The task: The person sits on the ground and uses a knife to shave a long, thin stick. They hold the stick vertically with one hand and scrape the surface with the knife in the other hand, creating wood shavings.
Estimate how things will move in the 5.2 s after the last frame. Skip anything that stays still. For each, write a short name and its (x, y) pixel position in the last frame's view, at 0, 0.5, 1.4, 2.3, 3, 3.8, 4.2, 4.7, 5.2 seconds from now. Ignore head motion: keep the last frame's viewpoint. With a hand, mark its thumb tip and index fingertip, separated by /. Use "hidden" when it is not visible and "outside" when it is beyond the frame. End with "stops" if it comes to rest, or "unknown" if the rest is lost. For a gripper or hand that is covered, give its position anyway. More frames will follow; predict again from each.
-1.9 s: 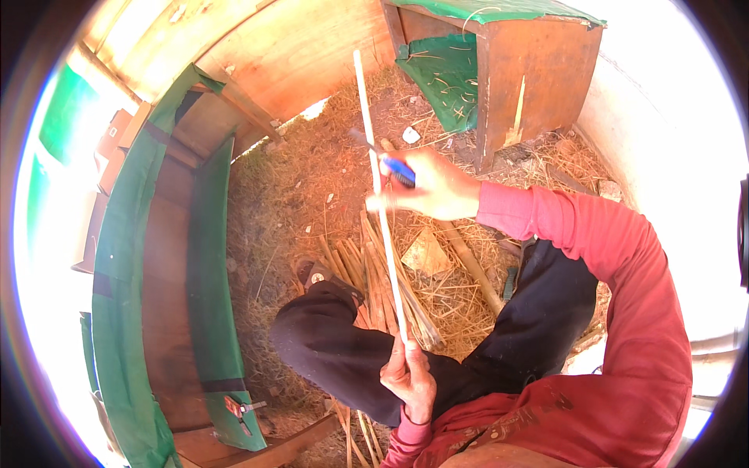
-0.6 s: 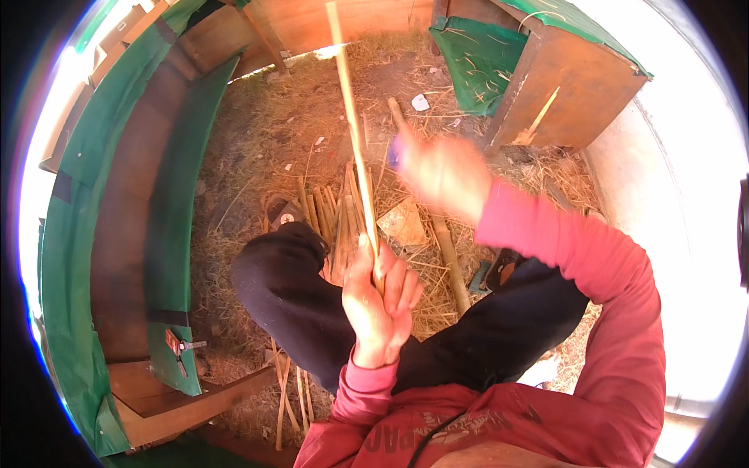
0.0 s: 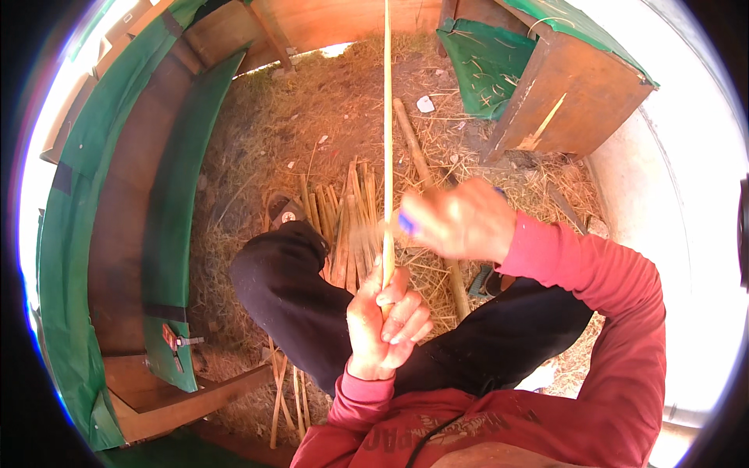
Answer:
long thin bamboo stick: (389, 152) (397, 146) (348, 215) (356, 157) (361, 171) (421, 198) (354, 172) (374, 155) (366, 159)
knife with blue handle: (407, 222) (422, 162) (495, 136) (392, 198) (385, 196) (491, 43) (451, 106) (396, 201) (391, 192)
left hand: (375, 256)/(380, 302) (369, 266)/(385, 319) (334, 345)/(347, 378) (354, 260)/(385, 313) (360, 266)/(383, 312) (373, 352)/(378, 392) (343, 295)/(363, 345) (362, 281)/(382, 332) (355, 277)/(372, 334)
right hand: (420, 214)/(424, 193) (426, 165)/(434, 153) (488, 141)/(501, 142) (397, 200)/(406, 184) (392, 195)/(401, 182) (492, 54)/(501, 54) (437, 112)/(453, 110) (402, 205)/(416, 190) (393, 203)/(414, 191)

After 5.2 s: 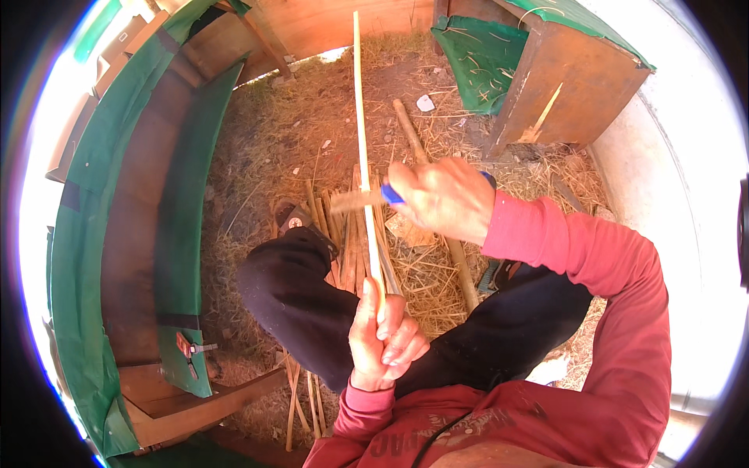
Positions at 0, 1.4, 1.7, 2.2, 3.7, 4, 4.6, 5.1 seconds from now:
long thin bamboo stick: (364, 164) (396, 245) (381, 202) (441, 169) (336, 14) (430, 29) (366, 8) (341, 50)
knife with blue handle: (391, 194) (503, 72) (479, 82) (494, 71) (487, 108) (485, 117) (432, 98) (367, 145)
left hand: (359, 279)/(378, 333) (366, 369)/(382, 404) (348, 329)/(384, 343) (402, 304)/(429, 318) (323, 124)/(358, 145) (391, 121)/(419, 147) (348, 108)/(386, 129) (331, 146)/(355, 177)
right hand: (393, 205)/(413, 192) (497, 75)/(506, 83) (464, 80)/(468, 92) (461, 68)/(457, 83) (476, 108)/(484, 83) (477, 118)/(477, 92) (423, 115)/(420, 89) (373, 161)/(378, 142)

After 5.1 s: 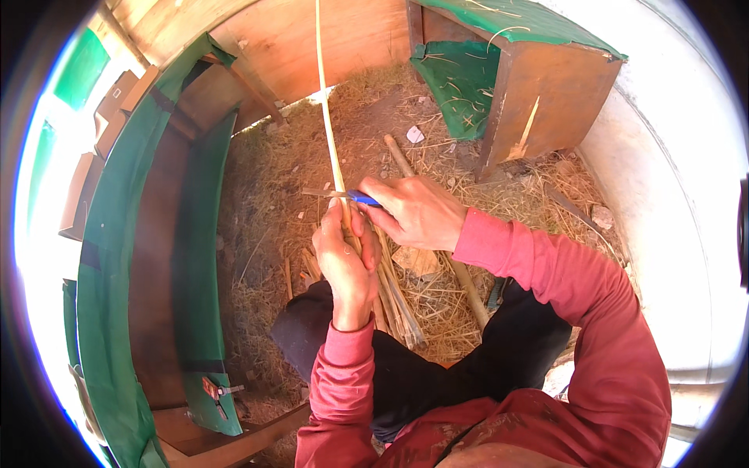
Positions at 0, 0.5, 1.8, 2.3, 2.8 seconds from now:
long thin bamboo stick: (326, 117) (343, 146) (342, 158) (311, 168) (326, 167)
knife with blue handle: (362, 198) (367, 197) (452, 77) (357, 232) (369, 155)
left hand: (331, 203)/(355, 228) (340, 209)/(355, 237) (340, 242)/(355, 269) (326, 254)/(340, 289) (335, 245)/(341, 275)
right hand: (369, 211)/(371, 194) (381, 200)/(377, 185) (432, 95)/(440, 92) (363, 239)/(365, 228) (397, 141)/(406, 136)

